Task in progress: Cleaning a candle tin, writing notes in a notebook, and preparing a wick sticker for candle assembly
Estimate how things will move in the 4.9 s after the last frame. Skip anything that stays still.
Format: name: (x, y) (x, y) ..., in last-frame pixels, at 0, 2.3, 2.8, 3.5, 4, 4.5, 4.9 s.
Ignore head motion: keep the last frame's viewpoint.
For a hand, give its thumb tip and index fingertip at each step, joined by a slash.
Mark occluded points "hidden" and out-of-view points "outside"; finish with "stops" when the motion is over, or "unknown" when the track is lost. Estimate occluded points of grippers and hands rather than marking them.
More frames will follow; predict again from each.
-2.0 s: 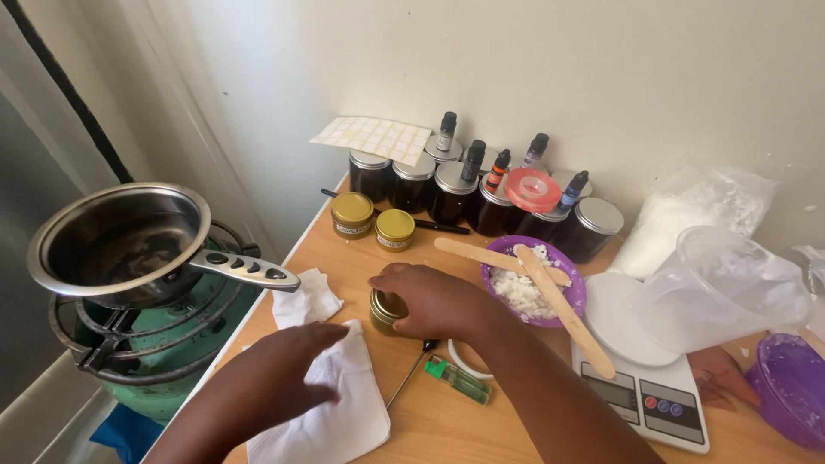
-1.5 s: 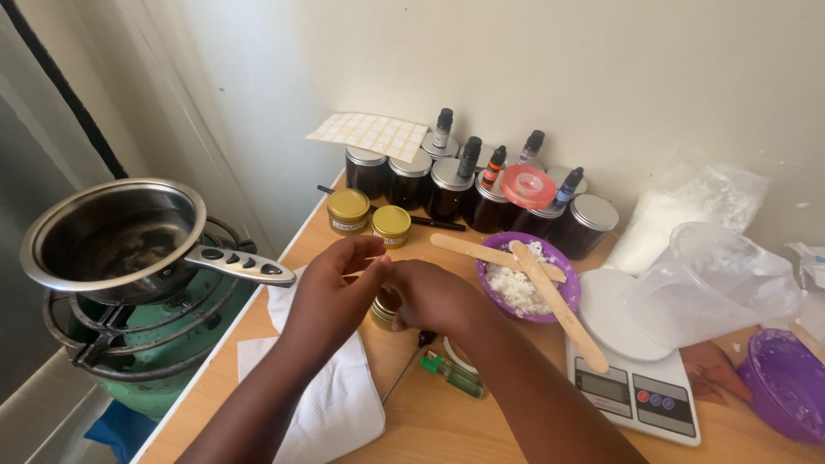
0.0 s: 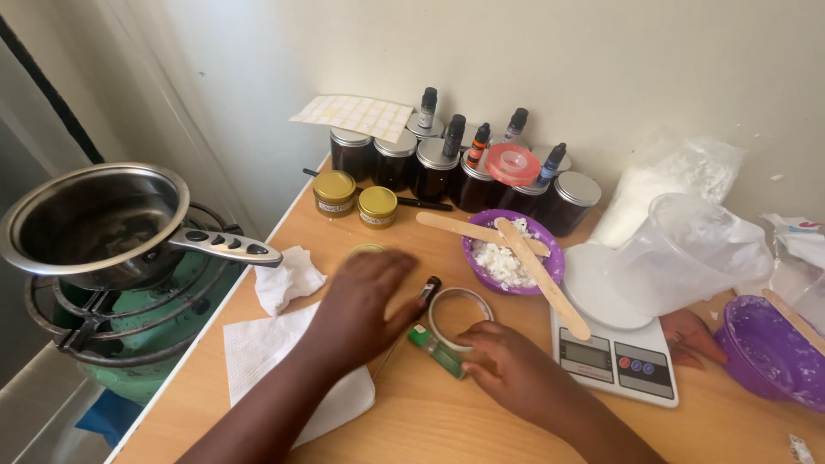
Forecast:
green lighter: (437, 351) (423, 288) stops
thin tape ring: (460, 317) (440, 257) stops
black-handled screwdriver: (421, 303) (398, 266) stops
red exercise book: hidden (588, 446) (467, 399) (491, 389) (438, 409) (438, 409) (424, 406)
blue ballpoint pen: hidden hidden hidden hidden (460, 411) (464, 415) (528, 369)
left hand: (425, 303)/(419, 263) (445, 359)/(421, 368) (420, 377)/(422, 320) (424, 373)/(416, 349) (387, 380)/(366, 372) (385, 359)/(396, 373) (403, 349)/(392, 350)
right hand: (461, 366)/(451, 342) outside/(597, 433) (463, 372)/(496, 366) (581, 386)/(569, 379) (517, 423)/(521, 414) (485, 461)/(520, 448) (526, 397)/(532, 407)

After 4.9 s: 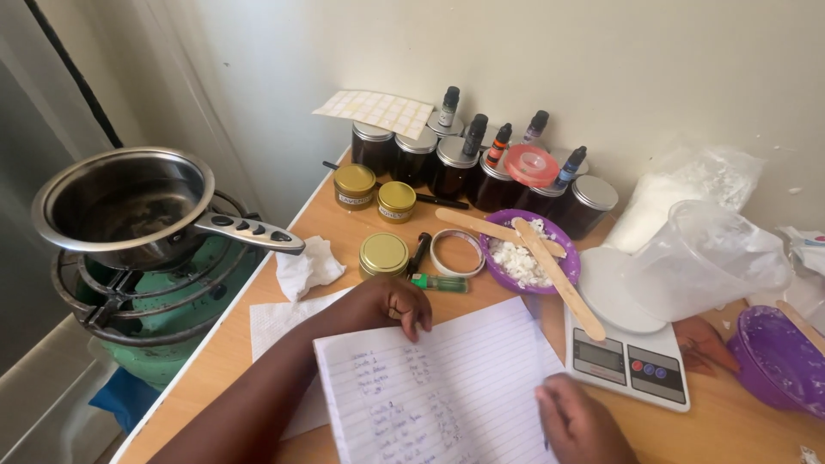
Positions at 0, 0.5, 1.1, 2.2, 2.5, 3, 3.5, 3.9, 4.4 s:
red exercise book: (441, 397) (439, 395) (439, 393) (438, 379) stops
blue ballpoint pen: (540, 367) (525, 412) (593, 366) (502, 319) (511, 315) (512, 316) (503, 319) stops
left hand: (421, 340)/(411, 341) (408, 343)/(409, 346) (402, 345)/(402, 351) (406, 359)/(419, 360) stops
right hand: (537, 396)/(542, 406) (517, 420)/(497, 383) (558, 354)/(526, 335) (441, 332)/(457, 348) (450, 324)/(464, 342) (450, 325)/(464, 342) (441, 331)/(455, 347) stops

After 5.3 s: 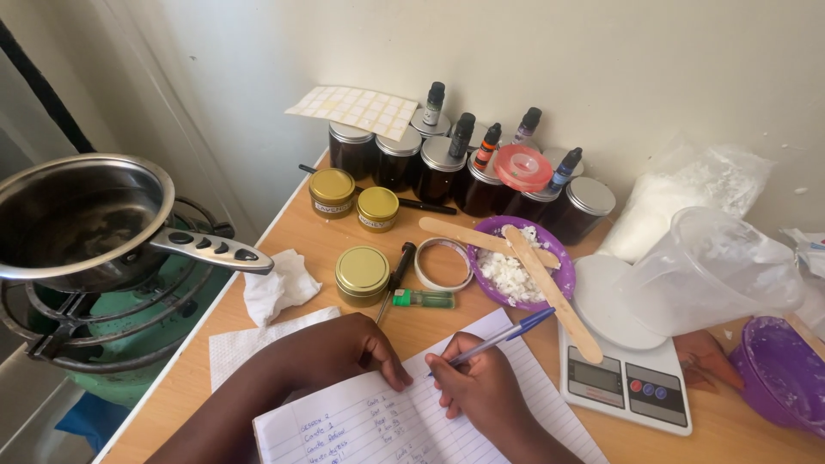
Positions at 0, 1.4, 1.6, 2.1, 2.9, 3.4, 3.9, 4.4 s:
blue ballpoint pen: (492, 342) (492, 337) (502, 334) (501, 336) (500, 336) (499, 341) (500, 338) (508, 350)

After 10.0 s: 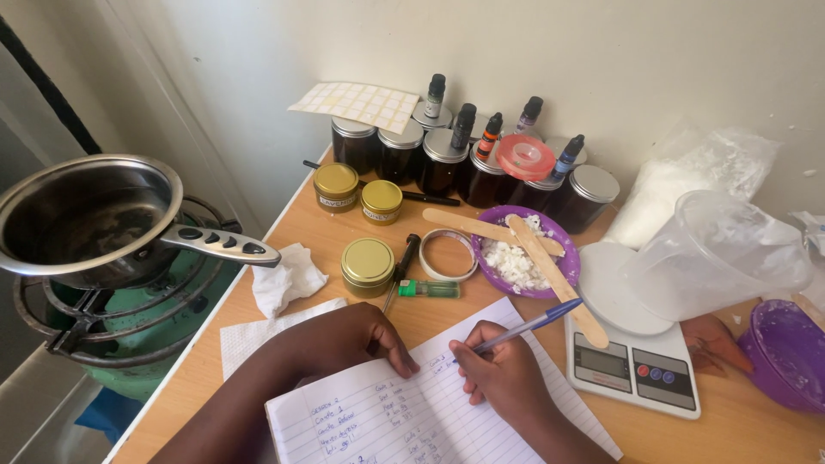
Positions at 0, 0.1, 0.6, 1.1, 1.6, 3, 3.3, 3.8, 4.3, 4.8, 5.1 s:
blue ballpoint pen: (518, 331) (517, 330) (519, 331) (517, 329) (519, 329) (508, 341) (499, 342) stops
right hand: (451, 344)/(465, 363) (451, 345)/(465, 363) (451, 344)/(465, 365) (455, 343)/(468, 362) (455, 343)/(469, 361) (442, 354)/(456, 372) (434, 361)/(452, 379) (437, 358)/(453, 376) stops

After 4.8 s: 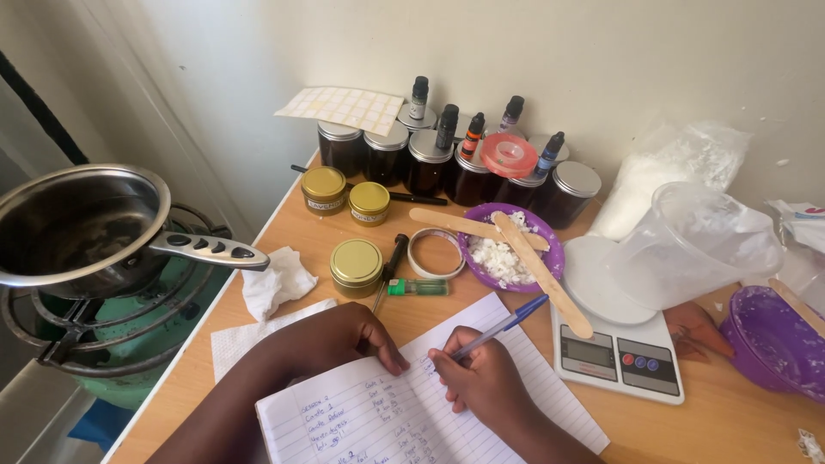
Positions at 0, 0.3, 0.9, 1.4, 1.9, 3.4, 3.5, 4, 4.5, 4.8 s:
blue ballpoint pen: (491, 333) (489, 331) (491, 333) (498, 329) (502, 329) (508, 327) (511, 331) (493, 341) stops
right hand: (431, 352)/(447, 370) (431, 352)/(446, 371) (433, 352)/(449, 370) (438, 347)/(450, 365) (441, 347)/(456, 365) (446, 343)/(461, 363) (442, 349)/(457, 367) (427, 360)/(445, 380) stops

